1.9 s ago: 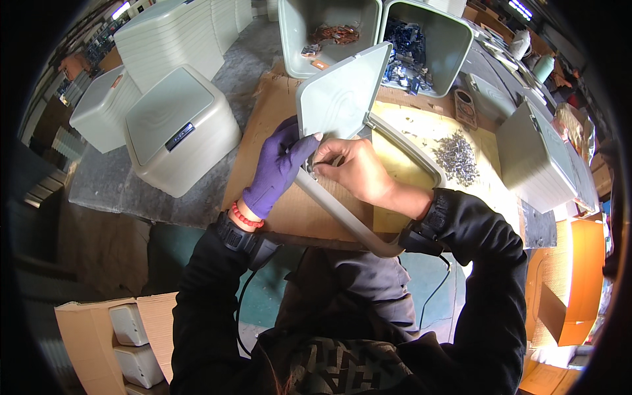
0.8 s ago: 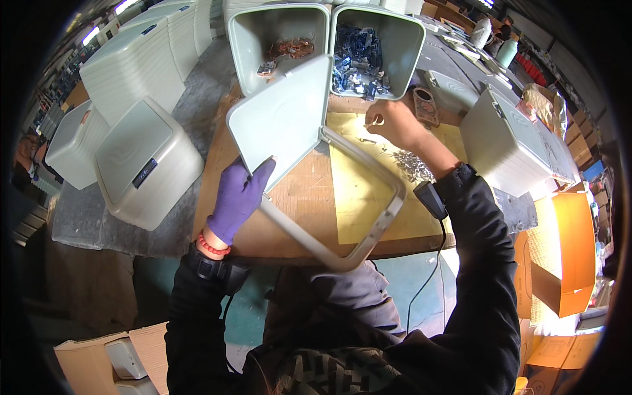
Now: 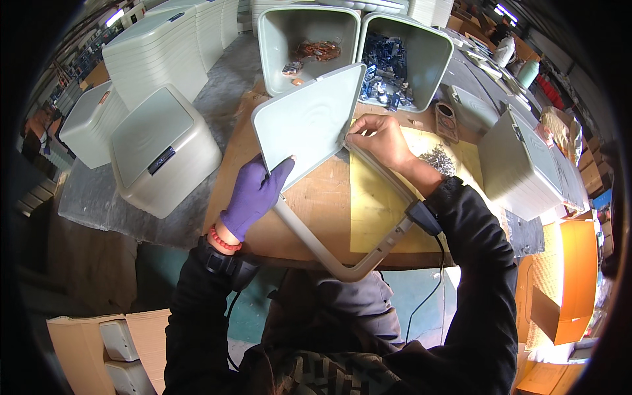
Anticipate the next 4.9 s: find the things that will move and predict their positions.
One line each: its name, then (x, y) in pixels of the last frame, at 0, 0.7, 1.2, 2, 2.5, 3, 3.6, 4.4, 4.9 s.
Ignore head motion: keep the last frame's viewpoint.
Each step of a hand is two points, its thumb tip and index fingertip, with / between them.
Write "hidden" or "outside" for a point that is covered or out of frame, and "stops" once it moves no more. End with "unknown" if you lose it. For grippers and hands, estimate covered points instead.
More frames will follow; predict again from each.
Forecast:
grey hinged bin lid with frame: (310, 126) (311, 126) (313, 127) (299, 103) (303, 105) (301, 108) (317, 122) (299, 195) (147, 123)
shiny blue latch button: hidden hidden hidden (398, 93) (327, 218) hidden hidden (312, 253) (159, 151)
left hand: (291, 163)/(289, 159) (292, 163)/(290, 158) (294, 165)/(293, 161) (269, 147)/(246, 122) (324, 217)/(310, 167) (314, 246)/(311, 228) (314, 276)/(299, 226) (304, 271)/(283, 222) (148, 172)/(129, 151)
right hand: (348, 142)/(350, 137) (357, 142)/(353, 137) (351, 146)/(356, 131) (388, 106)/(395, 90) (332, 227)/(333, 209) (336, 252)/(319, 209) (327, 274)/(349, 187) (393, 233)/(394, 181) (528, 171)/(544, 142)

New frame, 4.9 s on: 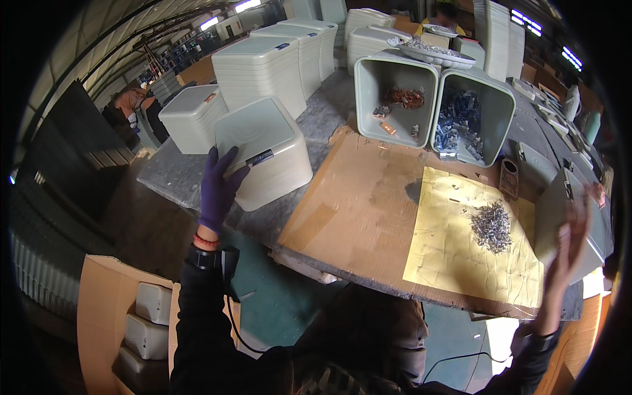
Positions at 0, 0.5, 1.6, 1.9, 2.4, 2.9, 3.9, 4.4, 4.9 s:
grey hinged bin lid with frame: (589, 212) (589, 204) (378, 166) (383, 169) (392, 164) (396, 166) (376, 166) (368, 162) (374, 164)
left hand: (246, 172)/(233, 149) (239, 170)/(211, 144) (367, 195)/(364, 188) (360, 190)/(357, 191) (363, 189)/(361, 190) (364, 191)/(362, 193) (362, 194)/(361, 190) (357, 191)/(357, 190) (362, 193)/(360, 192)
right hand: (568, 225)/(586, 196) (608, 243)/(610, 233) (466, 211)/(465, 203) (398, 222)/(397, 218) (366, 218)/(367, 216) (364, 221)/(367, 217) (471, 199)/(472, 194) (469, 220)/(473, 211) (465, 192)/(465, 192)

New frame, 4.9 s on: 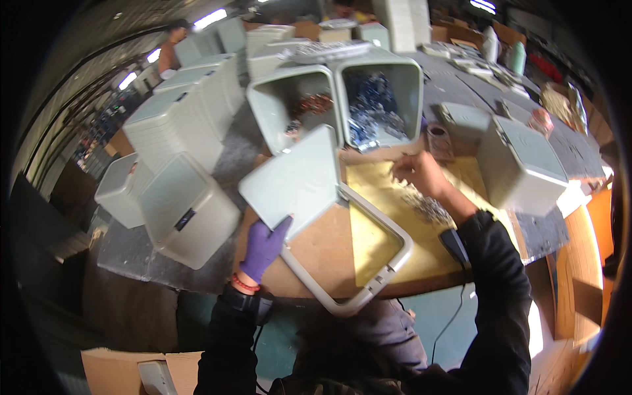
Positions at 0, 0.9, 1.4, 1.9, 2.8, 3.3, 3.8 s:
left hand: (289, 217)/(289, 216) (297, 223)/(294, 219) (295, 223)/(292, 220) (296, 223)/(292, 222) (296, 226)/(291, 220) (275, 218)/(242, 191) (322, 292)/(324, 267)
right hand: (395, 176)/(395, 176) (344, 185)/(342, 185) (344, 187)/(343, 187) (347, 184)/(346, 182) (353, 179)/(361, 156) (366, 154)/(363, 147) (358, 262)/(349, 253)

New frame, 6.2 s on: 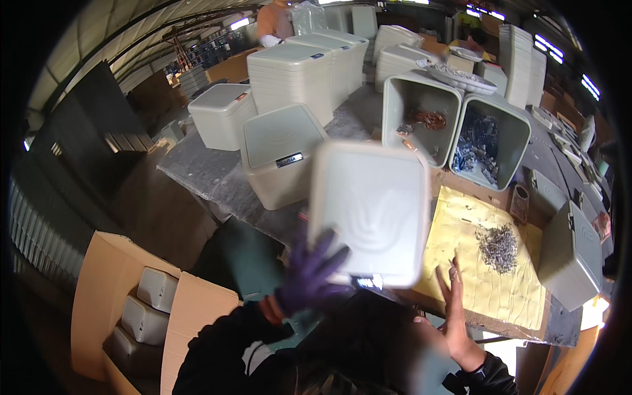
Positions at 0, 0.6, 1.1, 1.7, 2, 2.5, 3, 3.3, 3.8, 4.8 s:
grey hinged bin lid with frame: (370, 214) (281, 126) stops
grey hinged bin lid with frame: (587, 245) (587, 245) (587, 245) (587, 245) (587, 245) (590, 214) (397, 174) (401, 178) (413, 185) (420, 180)
shiny blue latch button: (367, 281) (287, 152) stops
left hand: (350, 279)/(343, 239) (262, 154)/(248, 124) (318, 258)/(350, 210) (324, 234)/(351, 204) (280, 191)/(298, 159) (362, 183)/(371, 161) (387, 195)/(389, 189) (388, 199)/(388, 194) (385, 198)/(387, 194) (389, 201)/(389, 199)
right hand: (418, 315)/(452, 264) (563, 259)/(585, 228) (491, 305)/(504, 247) (394, 316)/(404, 278) unknown

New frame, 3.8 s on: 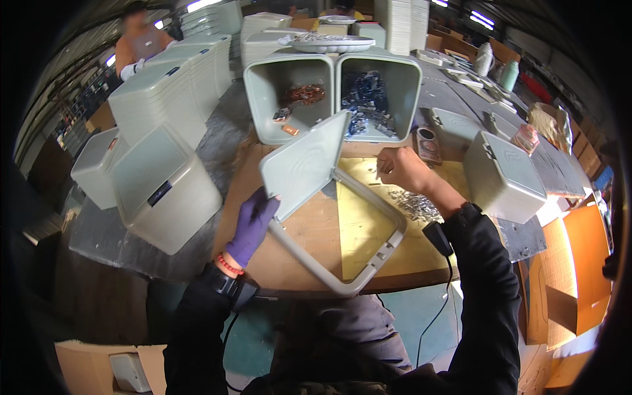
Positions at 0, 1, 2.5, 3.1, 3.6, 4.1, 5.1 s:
grey hinged bin lid with frame: (305, 170) (310, 161) (294, 164) (279, 167) (278, 166) (278, 167) (292, 168)
right hand: (382, 176)/(380, 170) (293, 220)/(291, 216) (315, 215)/(324, 199) (386, 198)/(392, 191) (393, 176)/(391, 174) (391, 175)/(389, 172) (334, 177)/(335, 173)

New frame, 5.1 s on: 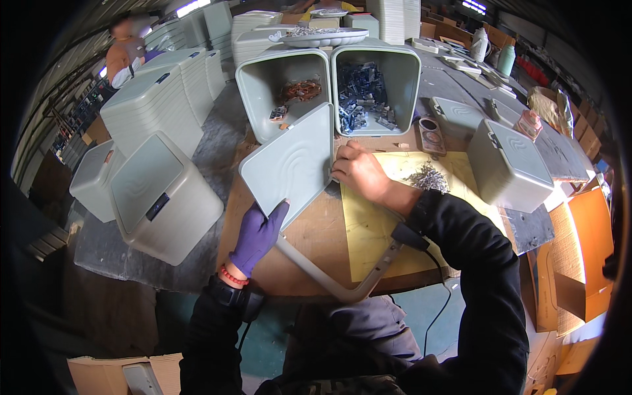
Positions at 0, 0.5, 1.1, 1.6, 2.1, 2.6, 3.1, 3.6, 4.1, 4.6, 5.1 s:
grey hinged bin lid with frame: (292, 168) (292, 169) (284, 159) (286, 157) (285, 159) (277, 163) (284, 163) (305, 186) (296, 170) (310, 236) (142, 174)
shiny blue latch button: hidden hidden hidden (376, 139) (346, 251) (341, 254) (336, 262) (330, 270) (325, 278) (332, 283) (157, 195)
left hand: (285, 205)/(284, 199) (287, 208)/(286, 204) (265, 200)/(253, 186) (331, 267)/(326, 233) (328, 276)/(329, 246) (360, 302)/(316, 234) (345, 278)/(334, 259) (309, 276)/(284, 265) (337, 232)/(313, 151) (330, 298)/(298, 253) (157, 218)/(132, 190)
right hand: (336, 175)/(337, 170) (336, 178)/(339, 170) (356, 130)/(353, 113) (386, 134)/(386, 125) (360, 244)/(359, 242) (346, 251)/(344, 248) (357, 275)/(338, 239) (313, 299)/(335, 228) (361, 284)/(370, 225) (371, 289)/(386, 222) (429, 244)/(453, 181)

